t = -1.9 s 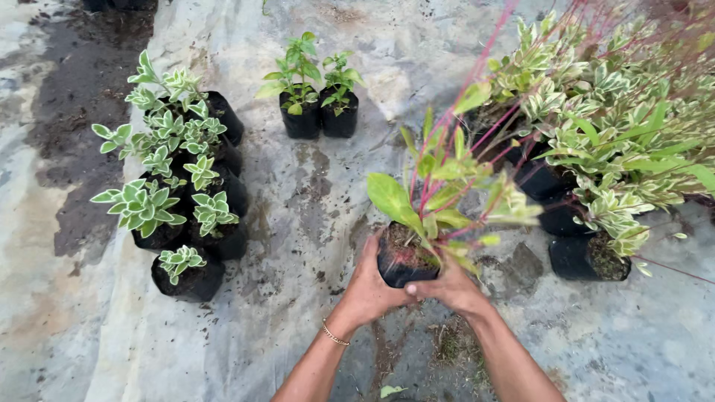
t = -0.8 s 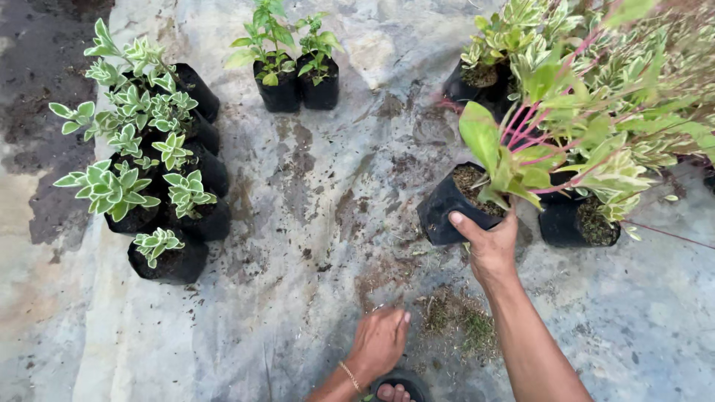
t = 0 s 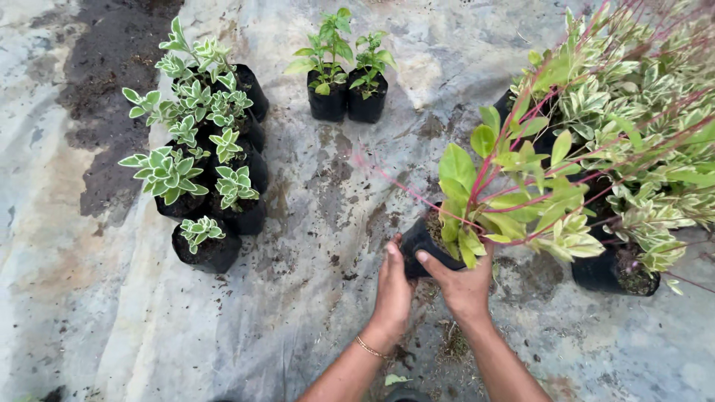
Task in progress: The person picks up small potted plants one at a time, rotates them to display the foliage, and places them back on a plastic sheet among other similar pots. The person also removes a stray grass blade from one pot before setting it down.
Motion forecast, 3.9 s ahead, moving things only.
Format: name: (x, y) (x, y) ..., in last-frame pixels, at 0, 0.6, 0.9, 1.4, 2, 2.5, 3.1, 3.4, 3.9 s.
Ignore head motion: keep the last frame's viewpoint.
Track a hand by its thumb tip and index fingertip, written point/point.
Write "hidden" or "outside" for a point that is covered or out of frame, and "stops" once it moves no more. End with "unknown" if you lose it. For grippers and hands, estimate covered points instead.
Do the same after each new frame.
large green-leaved plant with pink stalks in black polybag: (452, 223) (346, 218) (334, 211) (377, 225) (360, 181) (342, 186) (335, 180) (340, 171) (334, 177)
left hand: (385, 244)/(403, 232) (324, 227)/(336, 216) (315, 219)/(326, 208) (342, 235)/(355, 227) (318, 185)/(333, 183) (328, 209)/(321, 185) (321, 228)/(299, 196) (304, 232)/(288, 212) (318, 234)/(304, 199)
right hand: (420, 252)/(464, 221) (462, 231)/(474, 215) (443, 258)/(454, 235) (390, 290)/(418, 241) (348, 212)/(360, 178) (335, 220)/(354, 182) (338, 226)/(359, 194) (343, 223)/(356, 191) (353, 232)/(356, 197)

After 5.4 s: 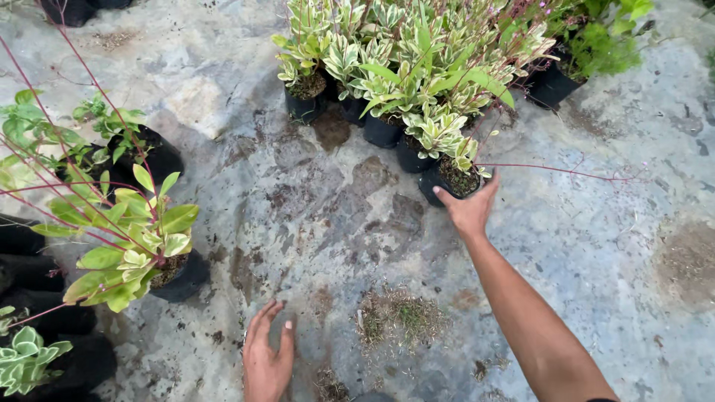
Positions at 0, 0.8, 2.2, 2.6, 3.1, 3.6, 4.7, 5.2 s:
small variegated plant in black polybag: (456, 176) (405, 260) (267, 287) (261, 295) (263, 302) (261, 300) (265, 299) (274, 295)
left hand: (286, 326)/(277, 306) (340, 355)/(305, 291) (316, 305)/(245, 271) (307, 307)/(230, 278) (306, 312)/(232, 285) (297, 306)/(226, 284) (293, 312)/(228, 293) (320, 323)/(252, 290)
right hand: (436, 188)/(499, 168) (395, 287)/(425, 220) (296, 279)/(298, 260) (341, 254)/(335, 237) (321, 264)/(318, 254) (330, 287)/(329, 281) (316, 296)/(314, 278) (303, 322)/(324, 266)

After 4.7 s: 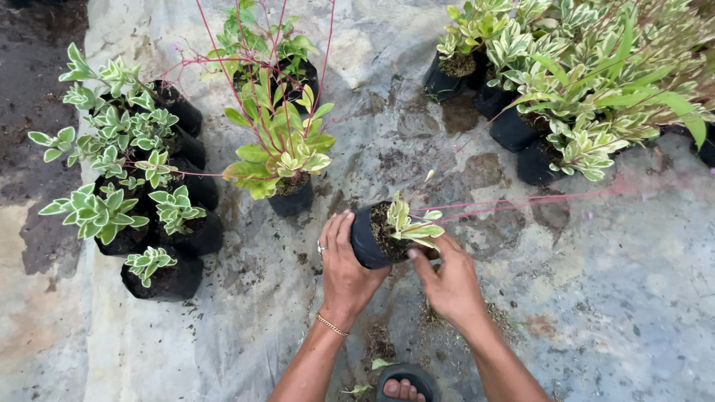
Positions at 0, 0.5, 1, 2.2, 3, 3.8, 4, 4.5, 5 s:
large green-leaved plant with pink stalks in black polybag: (287, 175) (287, 175) (287, 175) (270, 174) (278, 177) (274, 164) stops
small variegated plant in black polybag: (387, 231) (387, 233) (436, 230) (331, 174) (334, 177) (329, 167) stops
left hand: (385, 258)/(348, 215) (410, 277)/(360, 224) (367, 237)/(385, 242) (293, 212)/(262, 184) (300, 215)/(276, 191) (310, 247)/(301, 226) (312, 277)/(315, 254) (323, 271)/(337, 238) (360, 247)/(357, 225)
right hand: (415, 253)/(416, 237) (390, 271)/(424, 232) (407, 253)/(451, 226) (312, 195)/(345, 159) (326, 202)/(351, 157) (328, 237)/(335, 212) (327, 240)/(331, 214) (357, 287)/(352, 271) (466, 374)/(474, 353)

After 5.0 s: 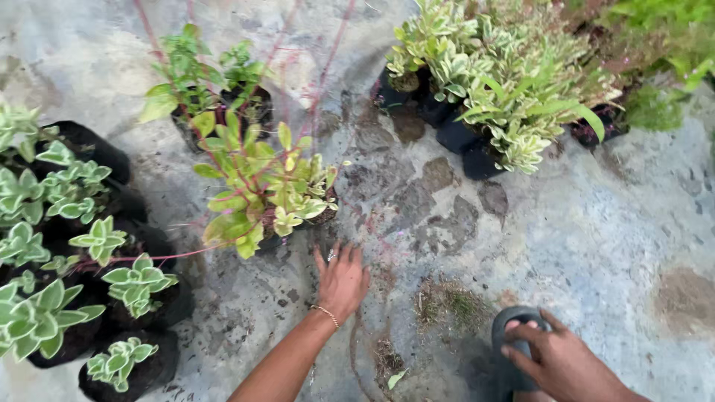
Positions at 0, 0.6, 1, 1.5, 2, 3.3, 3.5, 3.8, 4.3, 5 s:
yellow-green and variegated plant in black polybag: (403, 79) (403, 79) (403, 79) (403, 79) (378, 96) (435, 170) (444, 180) (433, 186) (422, 187) (423, 177)
small green weed sprig: hidden hidden hidden hidden hidden (411, 150) (422, 162) (399, 168) (386, 170) (397, 175)
left hand: (366, 273)/(357, 252) (413, 256)/(421, 223) (408, 255)/(394, 224) (414, 106)/(371, 66) (401, 109)/(366, 92) (413, 192)/(429, 177) (415, 181)/(429, 163) (408, 197)/(426, 176) (399, 199)/(422, 179) (408, 202)/(436, 177)
right hand: (506, 362)/(502, 341) (457, 308)/(441, 291) (454, 272)/(441, 268) unknown

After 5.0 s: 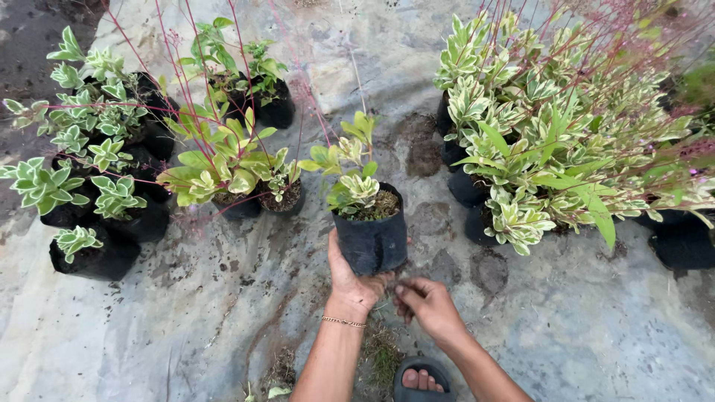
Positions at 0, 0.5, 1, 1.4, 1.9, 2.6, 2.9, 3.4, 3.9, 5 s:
yellow-green and variegated plant in black polybag: (369, 212) (393, 236) (395, 238) (410, 234) (394, 232) (398, 231) (375, 230) (376, 244) (396, 257) (400, 246)
small green weed sprig: (337, 198) (358, 203) (378, 208) (395, 232) (423, 208) (440, 259) (476, 269) hidden hidden hidden
left hand: (336, 228)/(380, 218) (355, 230)/(388, 224) (351, 236)/(380, 228) (390, 272)/(381, 233) (419, 273)/(358, 202) (421, 265)/(359, 218) (403, 263)/(335, 213) (394, 294)/(355, 209) (398, 313)/(382, 217) (412, 297)/(370, 211)
right hand: (398, 291)/(394, 292) (411, 287)/(407, 293) (404, 304)/(414, 266) (395, 277)/(423, 220) (422, 264)/(429, 234) (415, 258)/(416, 251) (456, 265)/(451, 260) (437, 254)/(425, 244) (435, 255)/(431, 250) (429, 260)/(429, 250)

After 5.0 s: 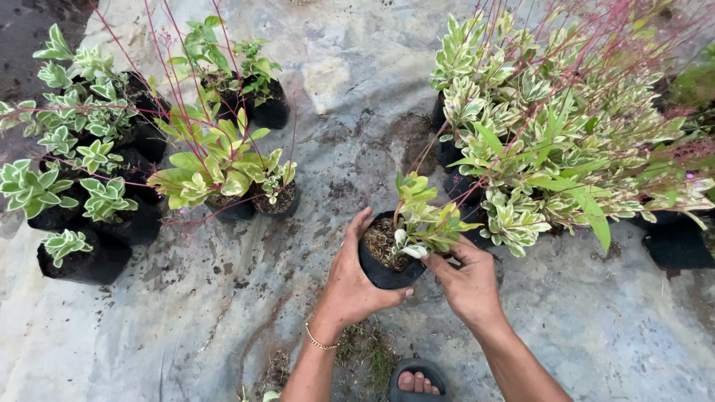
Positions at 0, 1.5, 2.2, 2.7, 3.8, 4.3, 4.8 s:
yellow-green and variegated plant in black polybag: (397, 243) (399, 224) (388, 227) (396, 231) (452, 216) (442, 224) (427, 244)
left hand: (409, 294)/(366, 207) (418, 269)/(375, 210) (412, 265)/(360, 210) (380, 251)/(361, 207) (407, 272)/(413, 279) (387, 287)/(371, 273) (417, 308)/(381, 233)
right hand: (426, 256)/(426, 246) (423, 272)/(430, 224) (453, 225)/(452, 232) (407, 276)/(418, 215) (430, 246)/(448, 218) (418, 257)/(446, 218) (402, 276)/(426, 239)

